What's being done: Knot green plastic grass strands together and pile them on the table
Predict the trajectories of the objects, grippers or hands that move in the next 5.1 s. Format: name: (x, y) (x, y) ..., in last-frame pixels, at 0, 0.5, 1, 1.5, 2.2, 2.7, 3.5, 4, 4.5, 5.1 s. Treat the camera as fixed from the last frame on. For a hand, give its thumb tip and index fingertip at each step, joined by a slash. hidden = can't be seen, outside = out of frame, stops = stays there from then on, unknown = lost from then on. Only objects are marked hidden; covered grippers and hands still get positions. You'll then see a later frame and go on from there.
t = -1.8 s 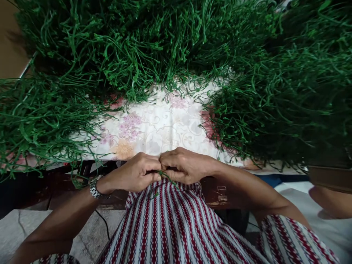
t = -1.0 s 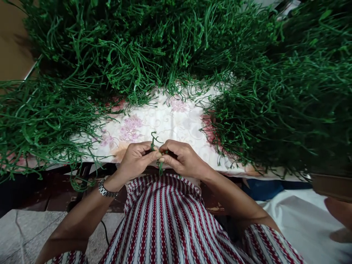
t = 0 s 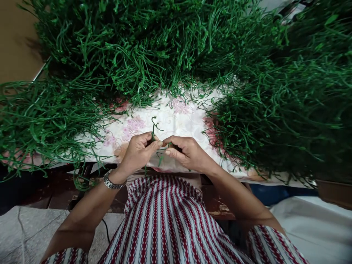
green plastic grass sprig: (156, 142) (143, 133) (157, 136) (154, 131) (155, 142) (151, 135) (124, 138) (28, 100) hidden hidden
green plastic grass sprig: hidden hidden hidden hidden hidden hidden hidden hidden outside (163, 78)
left hand: (162, 142)/(159, 146) (155, 123)/(151, 130) (166, 127)/(162, 135) (165, 122)/(158, 128) (166, 136)/(161, 138) (163, 134)/(158, 139) (129, 147)/(136, 152) (45, 95)/(42, 106) (43, 118)/(25, 88) (147, 47)/(156, 48)
right hand: (164, 151)/(162, 148) (161, 158)/(167, 166) (160, 140)/(168, 142) (158, 164)/(163, 169) outside outside (134, 168)/(135, 166) (183, 66)/(183, 77) outside (173, 70)/(166, 74)

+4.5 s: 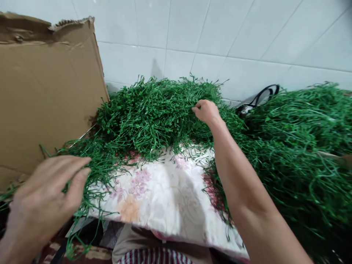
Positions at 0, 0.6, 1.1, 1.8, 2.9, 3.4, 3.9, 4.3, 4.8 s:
green plastic grass sprig: (195, 109) (167, 153) (168, 197) (172, 198) (187, 212) (182, 216) (177, 216) (171, 211) (170, 215)
left hand: (87, 177)/(93, 161) (160, 139)/(164, 137) (163, 194)/(165, 196) (172, 187)/(170, 192) (173, 215)/(183, 214) (177, 215)/(182, 211) (171, 214)/(175, 219) (171, 212)/(173, 214) (167, 213)/(172, 217)
right hand: (194, 108)/(197, 109) (173, 149)/(169, 149) (166, 228)/(158, 231) unknown

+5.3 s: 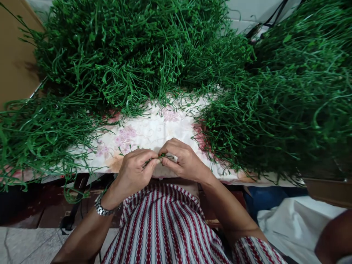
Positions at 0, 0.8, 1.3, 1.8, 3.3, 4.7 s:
green plastic grass sprig: (159, 158) (137, 164) (158, 157) (160, 176) (153, 160) (132, 191)
left hand: (157, 159)/(158, 162) (145, 169)/(148, 178) (157, 155)/(159, 157) (153, 171)/(154, 181) (156, 163)/(157, 159) (144, 184)/(139, 193)
right hand: (161, 159)/(161, 158) (170, 167)/(172, 173) (159, 158)/(158, 152) (163, 180)/(167, 177) (157, 163)/(158, 160) (164, 191)/(167, 197)

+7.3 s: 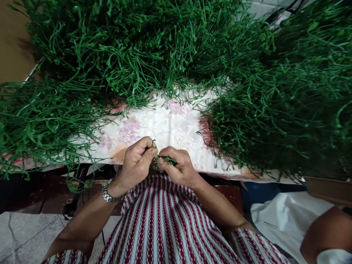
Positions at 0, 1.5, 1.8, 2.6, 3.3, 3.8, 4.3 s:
green plastic grass sprig: (156, 157) (148, 156) (149, 154) (154, 144) (153, 146) (151, 153) (151, 155)
left hand: (153, 145)/(151, 151) (150, 134)/(144, 139) (150, 133)/(145, 139) (145, 149)/(148, 143) (148, 152)/(149, 155) (149, 155)/(146, 159) (147, 156)/(144, 161)

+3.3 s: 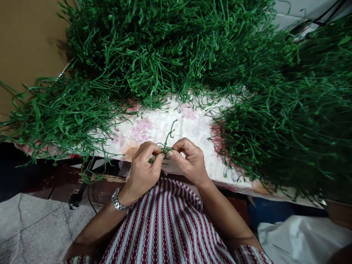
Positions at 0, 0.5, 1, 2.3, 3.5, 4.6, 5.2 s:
green plastic grass sprig: (166, 147) (164, 155) (163, 156) (167, 158) (169, 149) (173, 162) (178, 176)
left hand: (160, 153)/(161, 156) (161, 156)/(158, 160) (159, 157)/(156, 162) (168, 159)/(164, 164) (176, 148)/(169, 151) (171, 157)/(169, 165) (173, 176)/(164, 184)
right hand: (168, 152)/(174, 154) (165, 168)/(166, 147) (168, 161)/(166, 157) (179, 151)/(175, 151) (168, 156)/(168, 150) (173, 169)/(177, 175) (175, 182)/(183, 184)

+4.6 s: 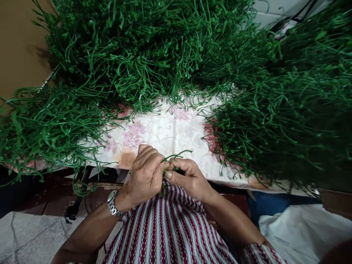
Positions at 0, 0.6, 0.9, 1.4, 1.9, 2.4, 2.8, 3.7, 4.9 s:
green plastic grass sprig: (166, 166) (172, 180) (161, 180) (159, 152) (159, 152) (155, 147) (165, 154) (157, 146) (146, 151)
left hand: (163, 161)/(162, 169) (167, 180)/(158, 189) (162, 178)/(152, 186) (163, 153)/(162, 158) (160, 154)/(156, 161) (159, 146)/(155, 154) (164, 154)/(158, 163) (161, 136)/(156, 144) (155, 132)/(151, 135)
right hand: (165, 173)/(171, 179) (169, 187)/(178, 188) (176, 186)/(184, 189) (167, 153)/(166, 159) (159, 162)/(159, 166) (160, 160)/(162, 171) (168, 165)/(162, 172) (168, 165)/(170, 176) outside

